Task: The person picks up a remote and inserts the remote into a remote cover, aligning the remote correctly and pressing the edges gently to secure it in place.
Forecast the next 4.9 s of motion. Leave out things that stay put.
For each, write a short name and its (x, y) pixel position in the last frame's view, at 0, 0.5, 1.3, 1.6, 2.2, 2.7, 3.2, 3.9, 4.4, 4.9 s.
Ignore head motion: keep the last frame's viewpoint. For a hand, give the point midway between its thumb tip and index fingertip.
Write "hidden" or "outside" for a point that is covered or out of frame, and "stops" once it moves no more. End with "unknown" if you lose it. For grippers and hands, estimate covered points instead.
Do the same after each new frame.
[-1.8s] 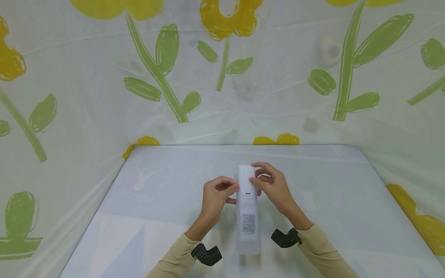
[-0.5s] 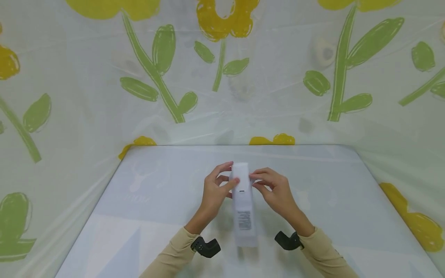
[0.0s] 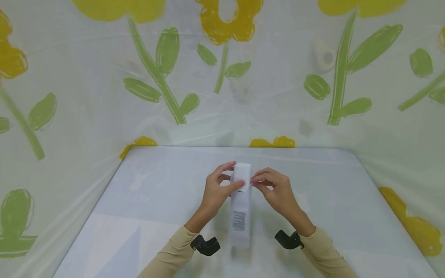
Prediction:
translucent remote cover: (241, 208) (238, 208) (243, 207) (245, 207) (243, 213) (244, 208) (239, 205) (241, 204) (241, 201) (239, 198)
left hand: (238, 173) (238, 175) (236, 176) (237, 181) (236, 184) (238, 182) (242, 183) (239, 180) (235, 176) (232, 176)
right hand: (251, 185) (250, 183) (250, 171) (250, 172) (250, 177) (253, 173) stops

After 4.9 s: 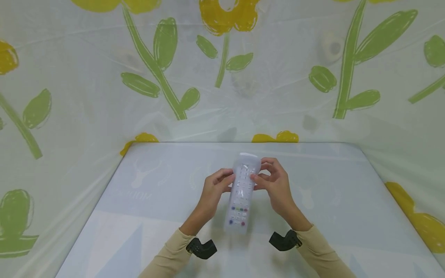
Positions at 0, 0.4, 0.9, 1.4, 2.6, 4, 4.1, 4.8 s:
white remote control: (241, 194) (243, 195) (244, 200) (242, 204) (244, 205) (242, 210) (243, 210) (245, 205)
translucent remote cover: (241, 196) (243, 198) (244, 203) (242, 208) (244, 207) (242, 211) (243, 211) (245, 205)
right hand: (254, 169) (251, 169) (248, 171) (248, 175) (250, 176) (254, 178) (254, 176) (251, 173)

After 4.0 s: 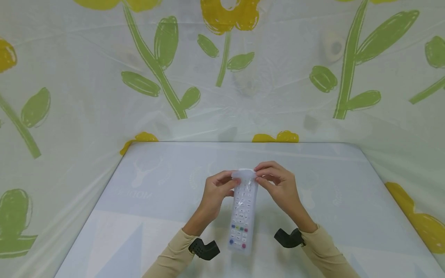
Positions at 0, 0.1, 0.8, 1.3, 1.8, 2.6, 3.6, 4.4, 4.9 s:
white remote control: (243, 210) (244, 210) (247, 205) (249, 206) (247, 205) (247, 199) (246, 198) (245, 196) (245, 194)
translucent remote cover: (243, 212) (244, 211) (247, 205) (249, 205) (247, 204) (247, 198) (246, 197) (244, 197) (243, 194)
left hand: (238, 177) (238, 176) (234, 178) (233, 175) (232, 171) (234, 164) (235, 167) (249, 173) (246, 169)
right hand: (255, 178) (255, 176) (252, 173) (248, 175) (248, 174) (253, 167) stops

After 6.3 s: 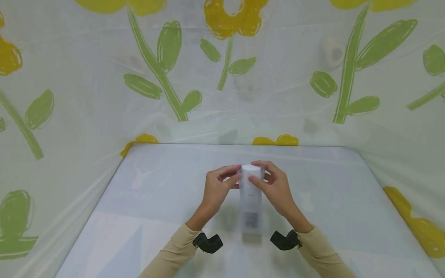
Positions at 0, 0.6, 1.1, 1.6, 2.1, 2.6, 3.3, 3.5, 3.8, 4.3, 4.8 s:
left hand: (240, 172) (242, 178) (240, 181) (236, 178) (237, 173) (239, 172) stops
right hand: (249, 172) (251, 172) (249, 175) (245, 178) (246, 176) (247, 173) (249, 172) (251, 171) (256, 169) (258, 168) (251, 173)

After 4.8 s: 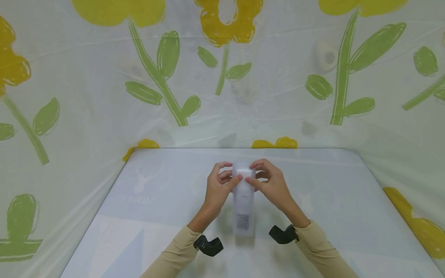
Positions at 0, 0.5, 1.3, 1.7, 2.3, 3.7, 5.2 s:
white remote control: (243, 200) (248, 192) (247, 189) (248, 188) (248, 183) (235, 187) (242, 192)
translucent remote cover: (243, 200) (248, 192) (247, 189) (248, 188) (248, 183) (235, 187) (242, 192)
left hand: (236, 171) (246, 213) (241, 221) (242, 220) (240, 215) (225, 166) (233, 176)
right hand: (248, 174) (256, 166) (259, 160) (258, 156) (257, 159) (243, 204) (248, 183)

